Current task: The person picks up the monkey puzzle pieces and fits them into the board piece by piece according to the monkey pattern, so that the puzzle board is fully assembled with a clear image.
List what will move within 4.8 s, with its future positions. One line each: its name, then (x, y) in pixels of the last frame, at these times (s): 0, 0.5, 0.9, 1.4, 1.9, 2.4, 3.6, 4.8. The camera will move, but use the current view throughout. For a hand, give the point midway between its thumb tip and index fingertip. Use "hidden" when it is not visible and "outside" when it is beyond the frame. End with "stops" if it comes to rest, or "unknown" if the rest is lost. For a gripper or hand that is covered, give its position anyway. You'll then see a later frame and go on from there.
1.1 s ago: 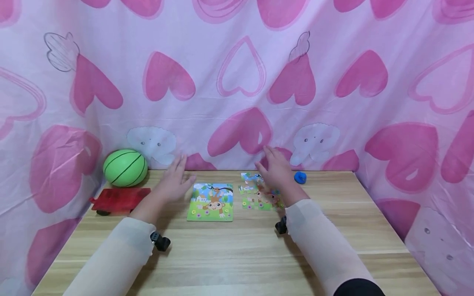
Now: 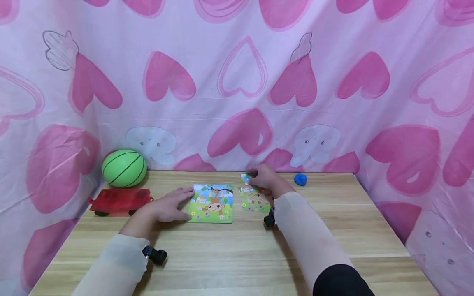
sky and cloud corner puzzle piece: (247, 178) (246, 176) (242, 175) (220, 179) (205, 187) (200, 189) stops
right hand: (246, 177) (246, 177) (241, 174) (220, 177) (205, 185) (202, 188) (200, 192) (248, 174)

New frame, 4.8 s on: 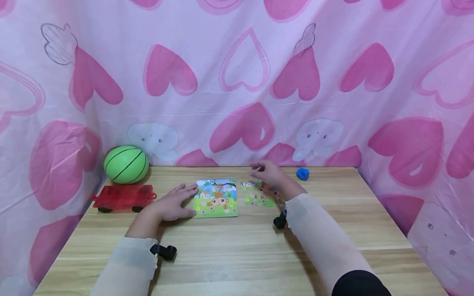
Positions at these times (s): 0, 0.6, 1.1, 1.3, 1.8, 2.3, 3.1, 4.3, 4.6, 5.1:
leafy branch edge puzzle piece: hidden (260, 174) (260, 174) (260, 173) (260, 173) (251, 171) (219, 182) (214, 184) stops
right hand: (250, 169) (261, 171) (263, 175) (263, 174) (263, 174) (254, 168) (222, 179) (212, 185) stops

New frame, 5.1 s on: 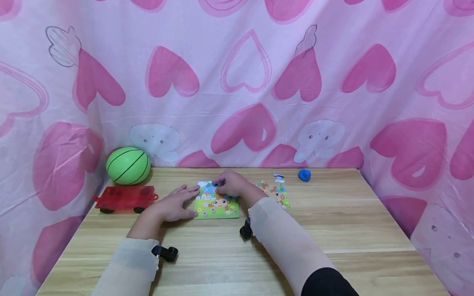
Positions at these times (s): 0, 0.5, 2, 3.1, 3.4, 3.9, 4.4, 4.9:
dark branch corner puzzle piece: (279, 178) (279, 178) (280, 177) (278, 174) (273, 172) (250, 174) (233, 179) (230, 184)
right hand: (213, 188) (217, 180) (280, 178) (279, 174) (272, 171) (251, 172) (233, 179) (227, 185)

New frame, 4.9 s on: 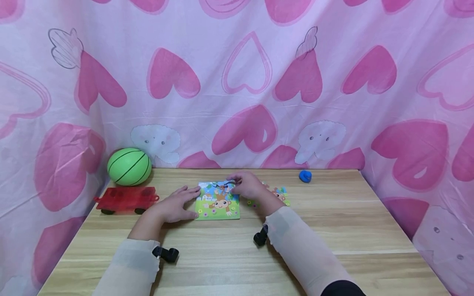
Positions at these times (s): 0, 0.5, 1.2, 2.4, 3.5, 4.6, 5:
little house puzzle piece: (250, 187) (250, 187) (250, 187) (250, 187) (251, 186) (238, 184) (210, 197)
right hand: (228, 186) (228, 188) (228, 189) (250, 181) (250, 187) (240, 184) (215, 197)

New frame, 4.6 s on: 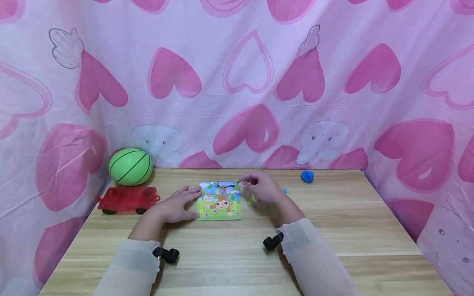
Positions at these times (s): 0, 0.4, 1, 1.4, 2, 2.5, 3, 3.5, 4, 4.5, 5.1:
little house puzzle piece: (239, 184) (211, 197) stops
right hand: (241, 185) (216, 197) (208, 199) (206, 202) (204, 202) (204, 201) (213, 190) (254, 178) (268, 182) (268, 187) (268, 186)

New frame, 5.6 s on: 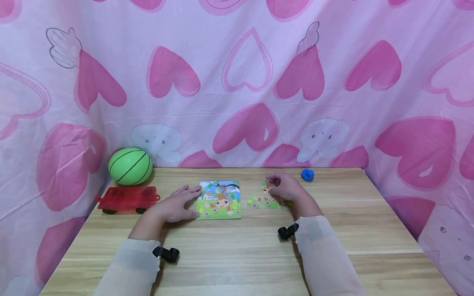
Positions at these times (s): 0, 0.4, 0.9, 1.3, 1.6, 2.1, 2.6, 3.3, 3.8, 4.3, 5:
monkey face center puzzle piece: (267, 187) (268, 185) (268, 185) (260, 182) (244, 187) (225, 197) (222, 197) stops
right hand: (268, 186) (269, 184) (269, 184) (260, 176) (243, 182) (222, 192) (218, 194) stops

